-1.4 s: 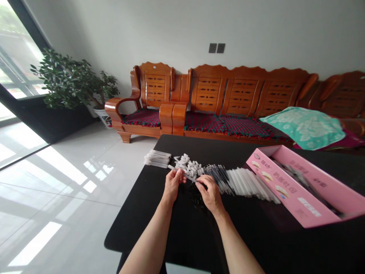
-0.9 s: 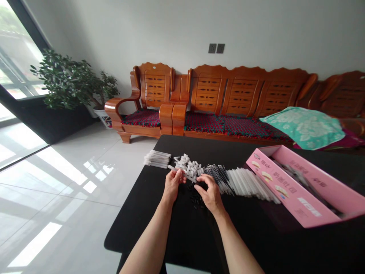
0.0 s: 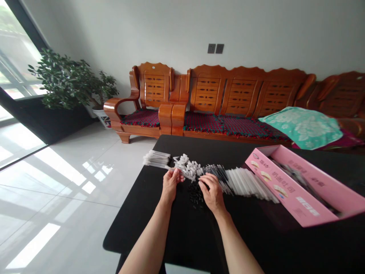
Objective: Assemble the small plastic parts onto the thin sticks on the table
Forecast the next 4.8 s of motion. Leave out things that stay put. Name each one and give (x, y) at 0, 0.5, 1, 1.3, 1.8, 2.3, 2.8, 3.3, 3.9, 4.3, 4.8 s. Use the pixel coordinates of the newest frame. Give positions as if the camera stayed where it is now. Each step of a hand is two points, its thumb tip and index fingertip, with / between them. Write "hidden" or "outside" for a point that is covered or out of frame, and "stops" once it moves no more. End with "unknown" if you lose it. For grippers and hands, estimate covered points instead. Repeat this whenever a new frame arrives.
translucent white pen barrel: (179, 171) (168, 170) (191, 180) (189, 177) (192, 182) (192, 181) (217, 174) (232, 178) hidden hidden hidden
left hand: (180, 169)/(181, 172) (168, 165)/(169, 167) (188, 173)/(188, 175) (181, 169)/(185, 168) (184, 171)/(187, 173) (183, 170)/(186, 172) (183, 171)/(183, 170) (180, 174)/(179, 175) (176, 173)/(175, 172) (165, 172)/(167, 166) (164, 173)/(166, 170)
right hand: (200, 182)/(198, 181) (232, 180)/(229, 181) (204, 179)/(200, 176) (198, 182)/(195, 186) (195, 184)/(193, 192) (194, 183)/(193, 191) (220, 176)/(220, 173) (235, 179)/(233, 178) (233, 180)/(232, 177) stops

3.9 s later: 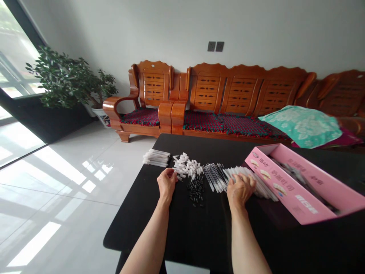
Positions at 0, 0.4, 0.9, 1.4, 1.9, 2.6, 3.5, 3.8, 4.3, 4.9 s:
translucent white pen barrel: hidden (157, 166) (154, 170) (172, 172) (190, 172) (182, 170) stops
left hand: (176, 172)/(175, 171) (165, 171)/(167, 165) (163, 172)/(165, 169) (184, 172)/(187, 172) (187, 171)/(187, 172) (183, 169)/(184, 170) stops
right hand: (232, 178)/(231, 176) (231, 178)/(231, 176) (231, 178)/(231, 176) (216, 177)/(212, 169) (203, 178)/(199, 175) (198, 180)/(194, 180) stops

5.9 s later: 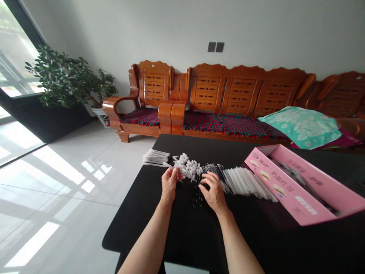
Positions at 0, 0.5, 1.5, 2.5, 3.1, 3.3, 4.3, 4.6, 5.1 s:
translucent white pen barrel: (176, 170) (162, 167) (190, 180) stops
left hand: (178, 168)/(179, 170) (168, 166)/(168, 167) (183, 170)/(186, 170) (182, 170)/(183, 172) (183, 169)/(184, 171) (185, 171)/(186, 171) (184, 170)/(185, 172) (185, 171)/(187, 172) (175, 166)/(176, 168)
right hand: (201, 183)/(201, 183) (217, 178)/(215, 179) (194, 182)/(192, 187) (191, 182)/(190, 190) (191, 182)/(190, 188) (192, 182)/(189, 190) (191, 182)/(191, 188) (192, 182)/(190, 190) (192, 184)/(192, 187)

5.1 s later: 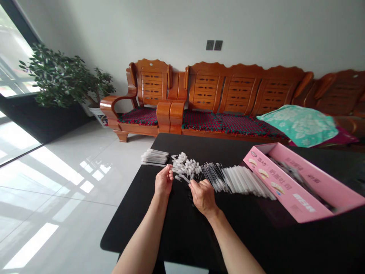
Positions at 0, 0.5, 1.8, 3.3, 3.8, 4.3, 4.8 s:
translucent white pen barrel: (189, 181) (227, 171) hidden hidden hidden hidden hidden
left hand: (174, 165)/(175, 167) (184, 170)/(187, 172) (174, 171)/(174, 168) (190, 174)/(193, 172) (182, 169)/(184, 170) stops
right hand: (191, 183)/(191, 186) (227, 173)/(227, 173) (225, 176)/(223, 176) (201, 178)/(196, 176) (199, 179)/(194, 177) (197, 180)/(193, 181) (195, 181)/(192, 181)

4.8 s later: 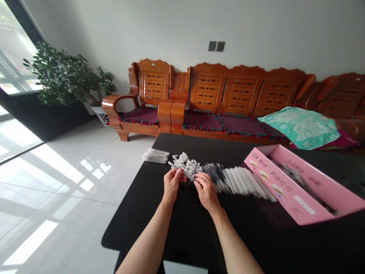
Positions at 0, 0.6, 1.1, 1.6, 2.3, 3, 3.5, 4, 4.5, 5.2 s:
translucent white pen barrel: (182, 170) (182, 170) (182, 171) (182, 171) (182, 171) (173, 169) (169, 168) (178, 169) (188, 177) (199, 176)
left hand: (183, 169)/(184, 172) (183, 169)/(184, 172) (183, 169)/(184, 172) (183, 169)/(183, 172) (183, 169)/(183, 173) (175, 166)/(176, 169) (172, 166)/(173, 168) (180, 168)/(181, 168) (184, 169)/(186, 167) (171, 163)/(172, 168)
right hand: (196, 181)/(193, 181) (195, 181)/(194, 184) (195, 181)/(194, 182) (195, 181)/(193, 182) (195, 182)/(193, 182) (198, 184)/(198, 185) (203, 180)/(201, 182) (227, 179)/(225, 179) (193, 183)/(192, 187) (201, 180)/(197, 183)

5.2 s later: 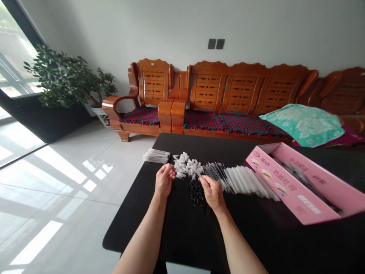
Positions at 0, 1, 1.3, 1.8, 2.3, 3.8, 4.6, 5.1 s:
translucent white pen barrel: (200, 176) (234, 175) hidden hidden hidden hidden hidden hidden
bunch of white capped pens: (157, 156) (157, 156) (157, 156) (157, 156) (157, 156) (155, 161) (153, 169) (153, 171)
left hand: (171, 163)/(172, 168) (182, 169)/(180, 168) (178, 169)/(177, 167) (175, 170)/(175, 164) (167, 168)/(166, 162) (168, 168)/(166, 160) (158, 175)/(161, 171) (159, 180)/(160, 178)
right hand: (201, 179)/(198, 182) (235, 176)/(235, 175) (225, 175)/(223, 174) (224, 176)/(223, 175) (224, 176)/(222, 175) (222, 176)/(220, 175) stops

